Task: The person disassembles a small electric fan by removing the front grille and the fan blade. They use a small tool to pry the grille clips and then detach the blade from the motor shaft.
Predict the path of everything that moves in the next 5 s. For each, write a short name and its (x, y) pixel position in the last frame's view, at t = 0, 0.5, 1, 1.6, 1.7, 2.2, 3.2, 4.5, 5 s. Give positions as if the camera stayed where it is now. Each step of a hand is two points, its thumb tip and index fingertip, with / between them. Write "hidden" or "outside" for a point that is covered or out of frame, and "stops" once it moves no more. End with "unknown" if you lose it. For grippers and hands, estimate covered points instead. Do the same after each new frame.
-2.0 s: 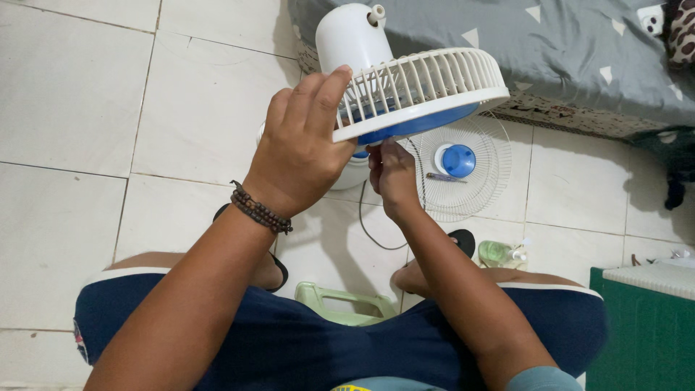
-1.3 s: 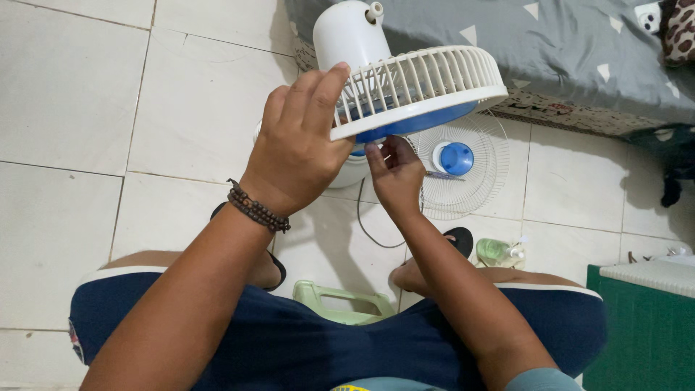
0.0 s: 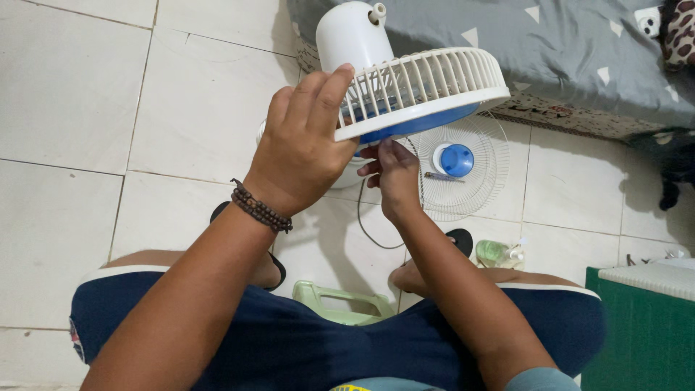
right hand: (385, 139)/(370, 146) (389, 138)/(382, 141) (389, 138)/(372, 144) (383, 143)/(383, 140) (376, 146)/(382, 140) (392, 138)/(374, 145) (395, 136)/(376, 145) (380, 144)/(385, 144) (388, 140)/(363, 150)

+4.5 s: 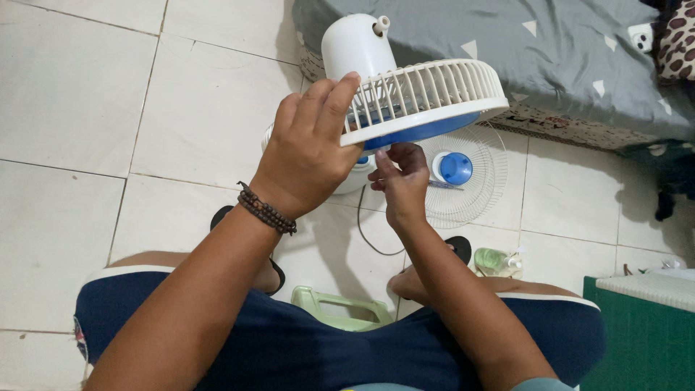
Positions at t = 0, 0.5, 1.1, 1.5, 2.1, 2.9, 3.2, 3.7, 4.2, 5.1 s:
right hand: (384, 150)/(389, 150) (392, 146)/(367, 156) (397, 145)/(388, 148) (382, 152)/(372, 154) (398, 145)/(386, 147) (397, 145)/(386, 150) (386, 152)/(384, 151) (397, 147)/(376, 154) (374, 153)/(381, 150) (377, 153)/(382, 154)

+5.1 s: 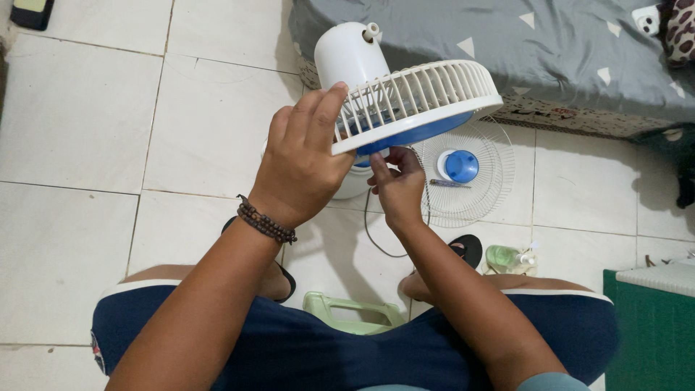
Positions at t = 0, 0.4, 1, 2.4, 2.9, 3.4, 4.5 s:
white electric fan body with rear grille: (378, 98) (380, 98) (378, 98) (379, 97) (376, 89) (366, 79) (358, 74)
blue fan blade: (391, 138) (391, 138) (391, 138) (394, 138) (390, 131) (374, 122) (375, 130)
left hand: (347, 146)/(343, 140) (347, 148)/(343, 142) (346, 151)/(341, 148) (350, 154)/(341, 147) (348, 144)/(336, 142) (339, 137)/(327, 140) (359, 153)/(341, 119)
right hand: (375, 154)/(381, 155) (397, 148)/(376, 162) (400, 174)/(398, 157) (351, 152)/(375, 127) (351, 140)/(361, 126) (333, 132)/(344, 116) (357, 142)/(356, 132)

